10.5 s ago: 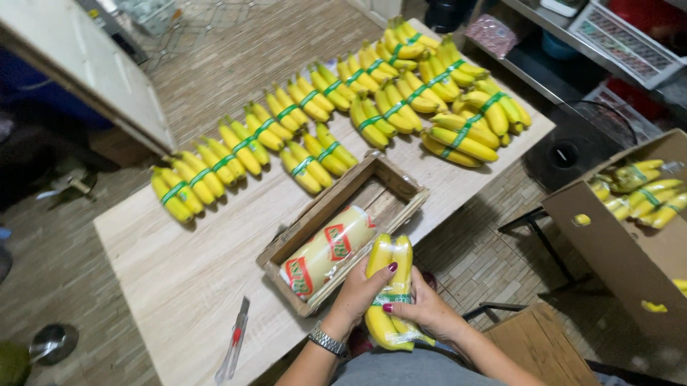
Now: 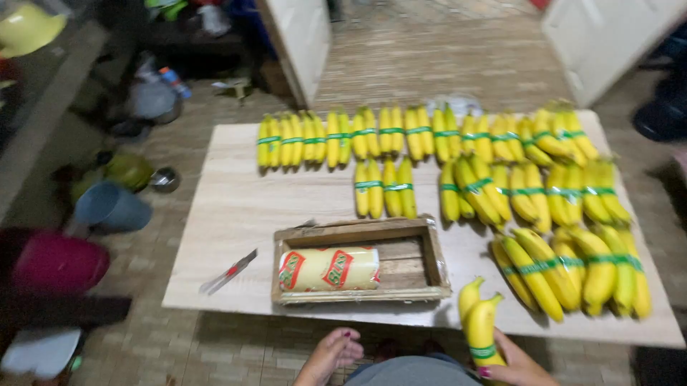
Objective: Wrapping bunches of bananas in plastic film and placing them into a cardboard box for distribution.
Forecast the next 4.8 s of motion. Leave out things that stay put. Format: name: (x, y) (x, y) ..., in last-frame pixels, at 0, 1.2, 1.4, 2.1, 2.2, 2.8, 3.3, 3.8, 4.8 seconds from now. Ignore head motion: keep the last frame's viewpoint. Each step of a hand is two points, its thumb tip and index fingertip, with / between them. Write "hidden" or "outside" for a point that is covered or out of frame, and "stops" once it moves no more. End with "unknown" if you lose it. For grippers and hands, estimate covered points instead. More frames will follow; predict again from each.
banana bunch with green tape: (481, 332) (394, 297) (454, 276) (469, 306) (448, 314) (431, 323) (479, 291) (468, 275) (457, 286)
left hand: (347, 333)/(356, 331) (354, 349)/(349, 312) (290, 319)/(289, 298) (328, 293)/(330, 269) (384, 311)/(378, 262) (424, 316)/(424, 282) (402, 333)/(411, 313) (360, 330)/(368, 311) (329, 272)/(326, 259)
right hand: (481, 370)/(477, 325) (399, 325)/(394, 277) (436, 304)/(455, 269) (458, 331)/(489, 296) (441, 338)/(465, 296) (427, 354)/(443, 306) (466, 314)/(488, 298) (451, 288)/(476, 263) (358, 248)/(352, 249)

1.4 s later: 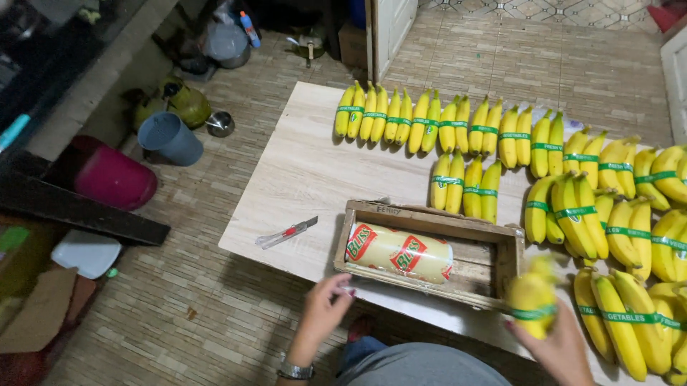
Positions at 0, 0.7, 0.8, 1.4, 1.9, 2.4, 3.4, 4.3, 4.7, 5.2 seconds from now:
banana bunch with green tape: (532, 303) (541, 338) (519, 341) (504, 347) (550, 326) (548, 307) (543, 317) (543, 317) (543, 317) (548, 313)
left hand: (352, 298)/(353, 277) (403, 286)/(406, 262) (470, 323)/(469, 269) (515, 342)/(516, 304) (477, 350)/(487, 331) (431, 332)/(441, 315) (399, 263)/(400, 249) (384, 320)/(384, 326) outside/(447, 370) outside/(444, 379)
right hand: (509, 327)/(536, 297) (525, 361)/(572, 336) (507, 363)/(547, 329) (486, 374)/(517, 332) (532, 345)/(560, 336) (528, 315)/(566, 298) (441, 248)/(433, 247) (510, 357)/(494, 360) outside (532, 341)/(551, 338)

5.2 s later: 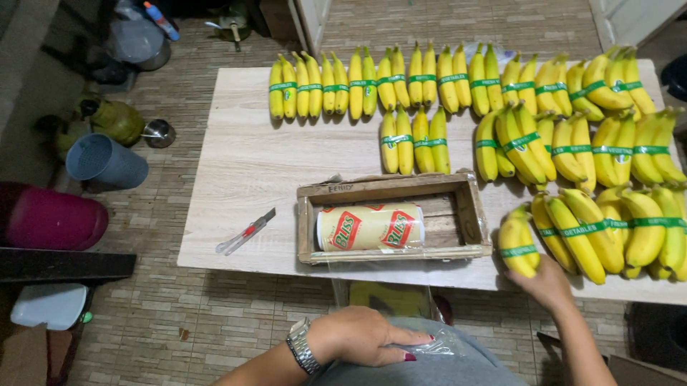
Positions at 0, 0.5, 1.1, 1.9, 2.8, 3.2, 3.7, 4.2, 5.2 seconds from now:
banana bunch with green tape: (518, 246) (409, 272) (394, 288) (395, 274) (395, 283) (401, 280) (396, 275) stops
left hand: (405, 359)/(431, 342) (402, 363)/(429, 340) (369, 272)/(378, 275) (367, 316)/(378, 315) (370, 281)/(365, 284) (376, 276)/(386, 262) (390, 278)/(393, 263) (414, 235)/(408, 230) (367, 260)/(367, 261)
right hand: (509, 275)/(525, 267) (441, 301)/(428, 248) (432, 306)/(404, 257) (430, 289)/(403, 242) (433, 293)/(402, 252) (424, 296)/(403, 253) (420, 290)/(395, 247) (423, 293)/(407, 248) (423, 297)/(404, 250)

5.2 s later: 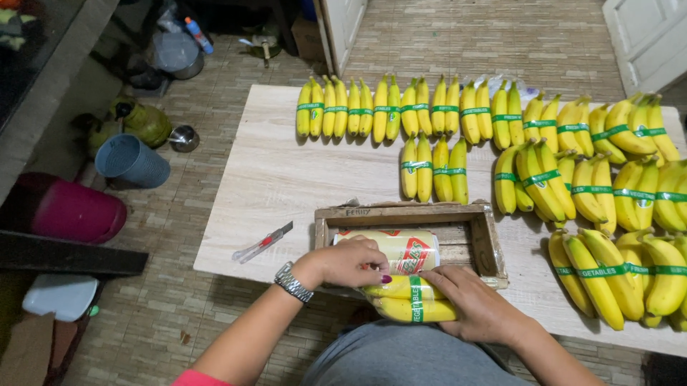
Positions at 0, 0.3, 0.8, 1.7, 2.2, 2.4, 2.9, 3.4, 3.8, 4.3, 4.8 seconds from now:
banana bunch with green tape: (414, 299) (415, 304) (415, 303) (412, 288) (414, 277) (412, 277) (418, 287) (411, 294) (404, 296) (401, 299) (401, 301)
left hand: (385, 281)/(384, 282) (389, 283)/(380, 287) (383, 275)/(378, 278) (395, 283)/(386, 280) (374, 277)/(371, 271) (367, 273)/(367, 274) (355, 264)/(359, 270) (381, 259)/(382, 265) (375, 275)/(362, 283) (373, 272)/(382, 271) (365, 280)/(360, 277)
right hand: (436, 323)/(421, 274) (437, 328)/(422, 278) (434, 327)/(422, 278) (425, 319)/(412, 281) (432, 310)/(419, 281) (433, 308)/(418, 277) (435, 317)/(414, 274) (434, 322)/(405, 277) (429, 321)/(401, 279) (428, 324)/(400, 282) (425, 321)/(395, 279)

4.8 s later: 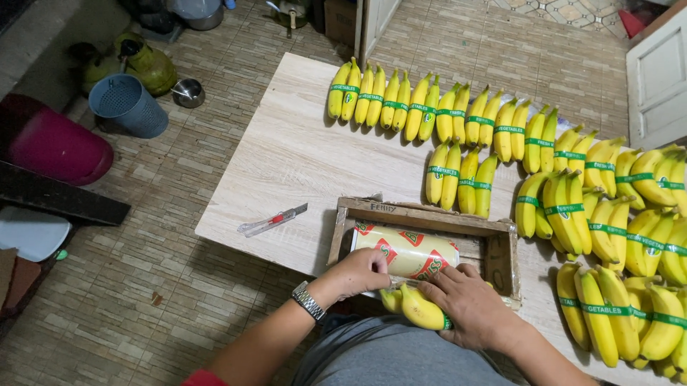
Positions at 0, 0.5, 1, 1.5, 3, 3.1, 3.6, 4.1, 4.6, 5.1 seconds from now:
banana bunch with green tape: (421, 308) (422, 304) (424, 297) (424, 300) (427, 250) (428, 251) (434, 259) (427, 246) (415, 269) (408, 266)
left hand: (387, 280)/(383, 277) (398, 289)/(390, 296) (383, 278)/(392, 269) (401, 300)/(407, 265) (389, 262)/(383, 253) (390, 265)/(379, 243) (412, 245)/(441, 231) (401, 265)/(402, 241) (401, 287)/(382, 259) (418, 268)/(392, 261)
right hand: (440, 331)/(418, 284) (440, 330)/(415, 281) (443, 328)/(423, 282) (444, 326)/(417, 280) (450, 269)/(443, 247) (451, 265)/(440, 246) (445, 255)/(436, 251) (439, 278)/(443, 222) (437, 281)/(428, 265) (432, 256)/(429, 240)

